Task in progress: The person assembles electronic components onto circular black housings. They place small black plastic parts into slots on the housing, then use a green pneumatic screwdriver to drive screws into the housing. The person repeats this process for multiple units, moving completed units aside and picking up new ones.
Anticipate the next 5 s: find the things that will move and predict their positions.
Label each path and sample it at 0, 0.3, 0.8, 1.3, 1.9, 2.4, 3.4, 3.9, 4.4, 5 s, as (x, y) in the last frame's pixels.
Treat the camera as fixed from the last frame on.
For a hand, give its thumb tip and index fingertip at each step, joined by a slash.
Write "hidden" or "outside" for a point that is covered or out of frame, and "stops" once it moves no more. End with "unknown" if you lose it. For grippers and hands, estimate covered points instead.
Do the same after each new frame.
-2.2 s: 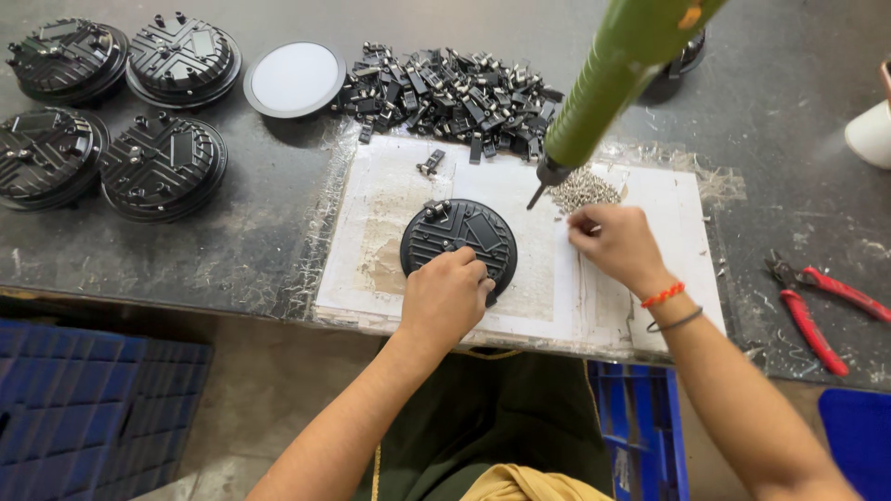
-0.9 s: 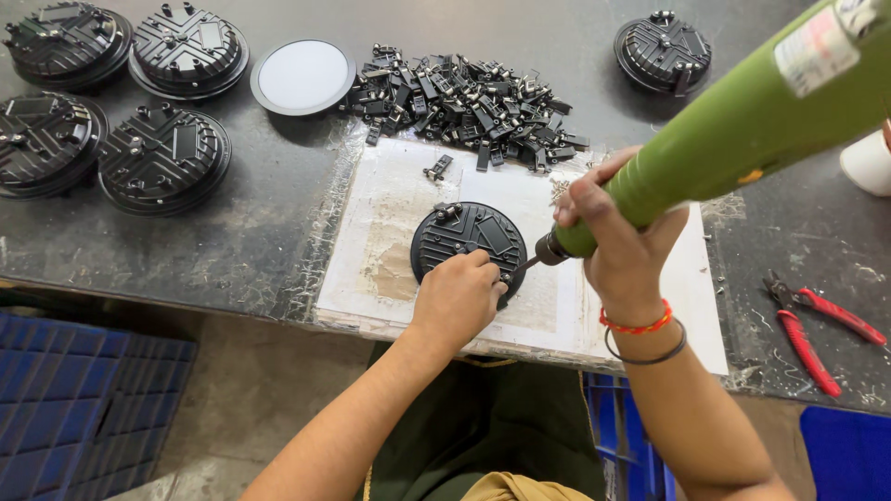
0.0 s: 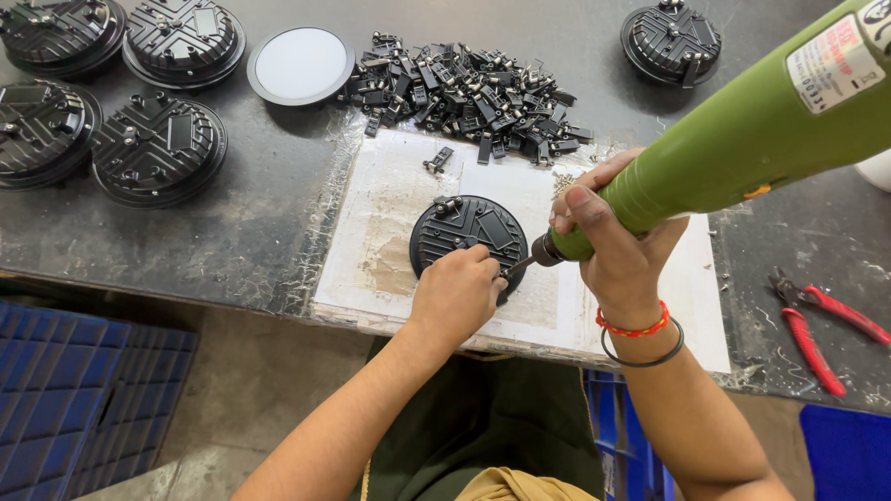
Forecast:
green electric screwdriver: (724, 145) (732, 148) (707, 146) (688, 144) (702, 94) (688, 56) stops
round black light housing with white face: (468, 249) (468, 249) (468, 249) (468, 249) (468, 249) (468, 249) (481, 251) (481, 251) (496, 238) (493, 243)
left hand: (503, 283)/(489, 284) (503, 282)/(489, 284) (504, 283)/(490, 285) (506, 286)/(492, 288) (484, 296)/(473, 265) (483, 285)/(475, 278) (444, 231)/(441, 236) (442, 230)/(440, 233) (459, 207)/(455, 215) (461, 209)/(454, 219)
right hand: (577, 189)/(598, 183) (584, 189)/(605, 186) (564, 192)/(581, 192) (551, 206)/(578, 185) (620, 214)/(585, 172) (698, 215)/(632, 213) (576, 229)/(577, 227) (546, 276)/(544, 268) (532, 262)/(523, 253) (529, 273)/(520, 264)

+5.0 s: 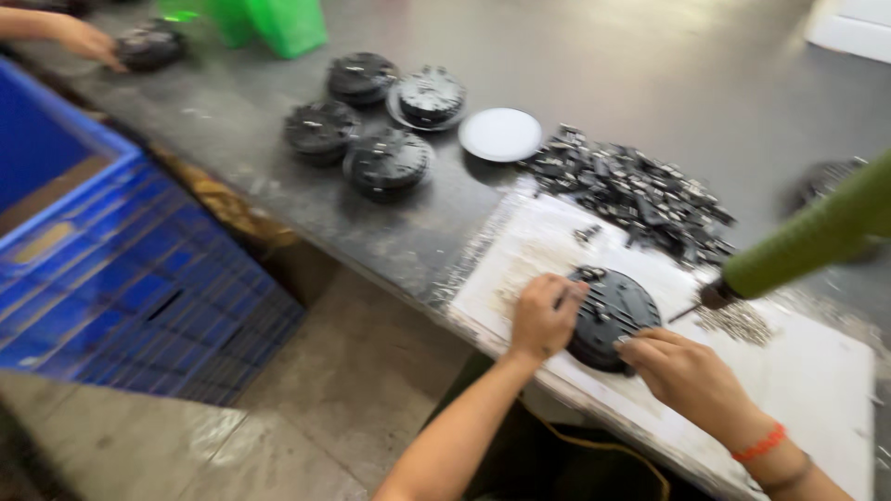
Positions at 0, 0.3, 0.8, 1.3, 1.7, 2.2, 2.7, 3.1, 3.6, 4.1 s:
green electric screwdriver: (828, 230) (828, 230) outside (888, 278) outside (835, 273) (805, 259) outside outside outside
round black light housing with white face: (610, 319) (604, 324) (598, 326) (599, 326) (599, 326) (598, 324) (599, 323) (603, 325) (607, 380) (629, 396)
left hand: (588, 280)/(577, 287) (578, 289)/(569, 294) (572, 294)/(564, 301) (573, 294)/(563, 303) (573, 294)/(565, 302) (571, 297)/(564, 304) (571, 302)/(567, 308) (619, 381)/(627, 343) (618, 463)/(622, 394) (598, 421)/(593, 373)
right hand: (633, 363)/(626, 350) (756, 316)/(821, 290) (714, 276)/(752, 271) (700, 283)/(743, 277) (699, 291)/(736, 288) (658, 297)/(683, 299) (650, 299)/(668, 300) (735, 274)/(768, 251) (784, 322)/(818, 288) (793, 409)/(738, 369)

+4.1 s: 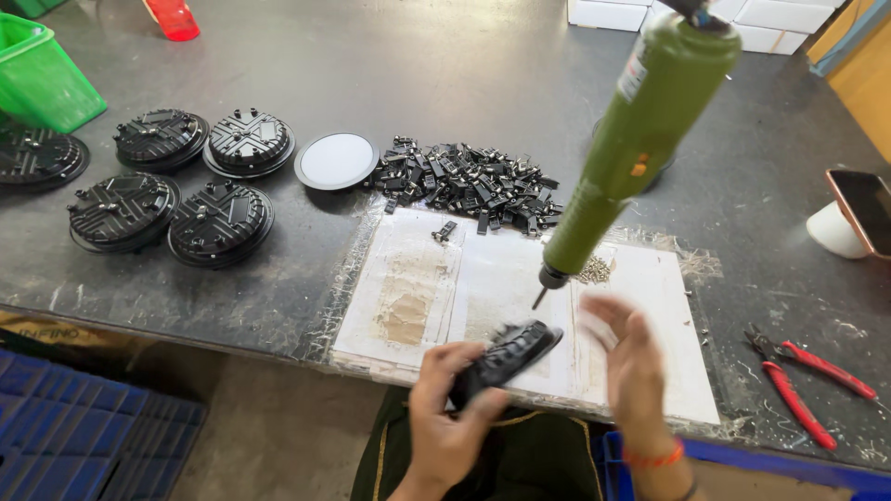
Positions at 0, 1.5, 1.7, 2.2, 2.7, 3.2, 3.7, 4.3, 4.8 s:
green electric screwdriver: (633, 146) (633, 146) (633, 146) (633, 146) (633, 146) (633, 146) (632, 165) (655, 212) (644, 215)
round black light housing with white face: (504, 362) (560, 438) (665, 327) (725, 168) (726, 173) stops
round black light housing with white face: (336, 161) (336, 161) (336, 161) (336, 161) (339, 151) (411, 290) (473, 329) (481, 317) (482, 316)
left hand: (496, 393)/(481, 352) (448, 375)/(492, 381) (420, 346)/(438, 340) (405, 299)/(408, 296) (367, 156)/(350, 138) (360, 244)/(372, 245) (473, 309)/(450, 286) (467, 280)/(474, 269) (464, 282)/(465, 271)
right hand: (633, 316)/(592, 300) (612, 420)/(585, 410) (717, 339)/(684, 326) (743, 169)/(711, 175) (643, 348)/(634, 341) (627, 292)/(608, 266) (542, 233)/(559, 198) (563, 250)/(588, 216) (545, 257)/(568, 233)

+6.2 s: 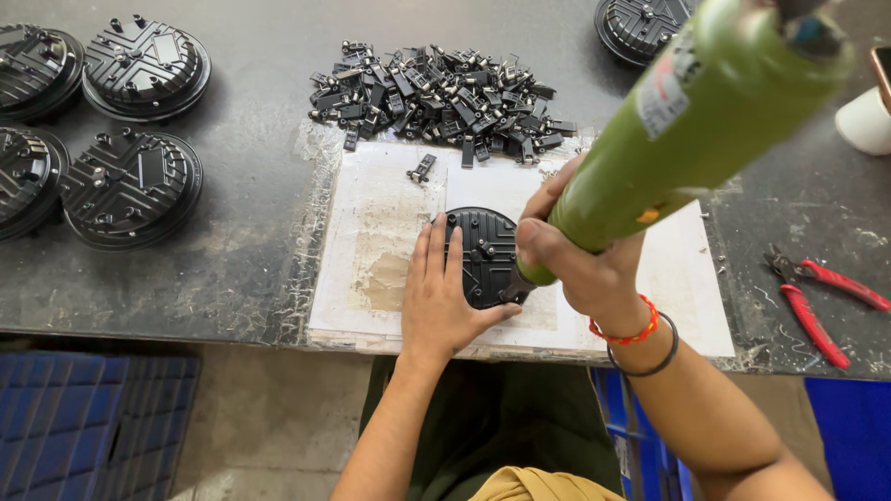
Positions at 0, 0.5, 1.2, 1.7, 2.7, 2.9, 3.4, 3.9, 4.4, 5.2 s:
green electric screwdriver: (651, 146) (693, 82) (617, 88) stops
small black spring clip: (422, 168) (422, 168) (471, 261) (500, 317) (494, 315) (496, 315) (495, 311) (501, 331) (491, 278) (490, 275)
left hand: (516, 312)/(451, 229) (466, 242)/(402, 168) (443, 235)/(446, 217) (497, 328)/(492, 309) (485, 322)/(486, 311) (489, 324)/(488, 315) (476, 308)/(486, 318) (498, 328)/(492, 334) (488, 274)/(461, 258) (482, 266)/(475, 253)
right hand: (524, 227)/(552, 189) (592, 215)/(601, 155) (580, 314)/(577, 298) (520, 320)/(512, 310) (519, 313)/(514, 304) (518, 319)/(516, 309) (514, 323)/(507, 326) (513, 336)/(510, 344) (489, 294)/(509, 289) (501, 262)/(493, 255)

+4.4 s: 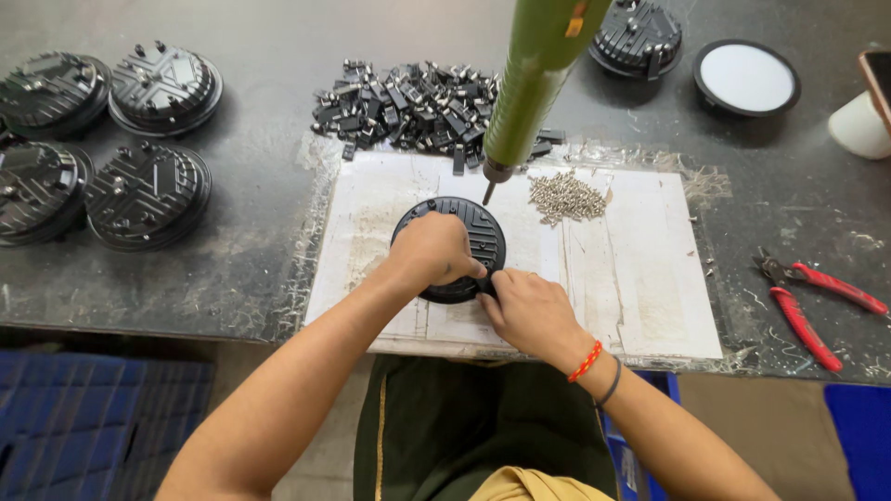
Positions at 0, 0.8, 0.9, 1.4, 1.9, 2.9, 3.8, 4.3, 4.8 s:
green electric screwdriver: (546, 42) (546, 42) (546, 42) (546, 42) (546, 42) (546, 42) (600, 72) (696, 121) (709, 124)
small black spring clip: (486, 283) (485, 280) (485, 300) (491, 314) (490, 313) (498, 309) (505, 301) (510, 302) hidden
left hand: (479, 278)/(454, 263) (474, 270)/(468, 257) (476, 284)/(468, 271) (483, 293)/(475, 287) (475, 292)/(468, 291) (498, 300)/(485, 301) (503, 299)/(489, 300) (507, 300)/(494, 299) (510, 300)/(498, 300)
right hand: (481, 298)/(501, 293) (492, 265)/(484, 259) (490, 279)/(484, 273) (498, 290)/(493, 280) (492, 286)/(490, 279) (552, 224)/(553, 222) (551, 198)/(560, 139) (545, 197)/(570, 183) (547, 201)/(572, 192)

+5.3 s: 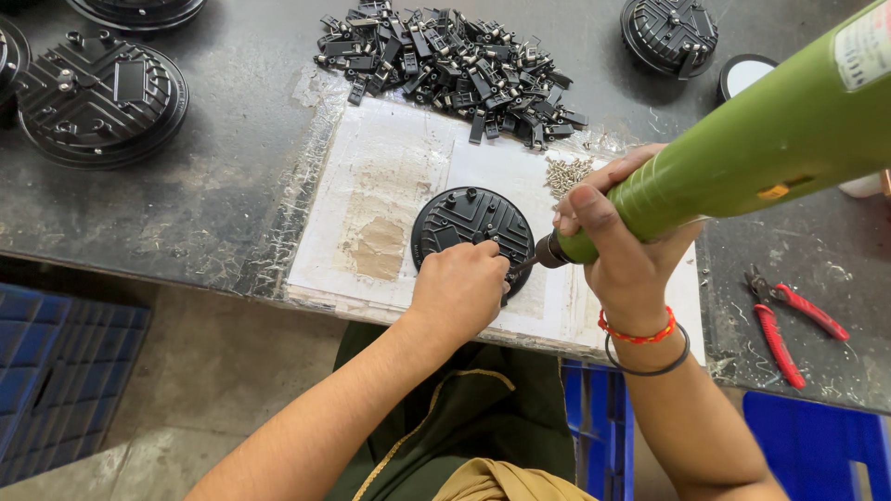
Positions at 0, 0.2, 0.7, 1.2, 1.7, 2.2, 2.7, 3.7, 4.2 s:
green electric screwdriver: (752, 142) (767, 158) (770, 178) (768, 179) (765, 171) (760, 181) (747, 187) (730, 56) (730, 56)
left hand: (503, 286)/(492, 283) (503, 286)/(492, 284) (503, 286)/(494, 286) (502, 285)/(496, 287) (504, 287)/(496, 288) (501, 285)/(497, 289) (500, 285)/(501, 289) (484, 300)/(473, 255) (484, 299)/(475, 253)
right hand: (588, 186)/(619, 178) (600, 189)/(637, 179) (608, 196)/(647, 183) (608, 194)/(650, 180) (599, 190)/(640, 177) (591, 200)/(632, 183) (567, 214)/(612, 189) (565, 211)/(564, 205) (558, 213)/(555, 206)

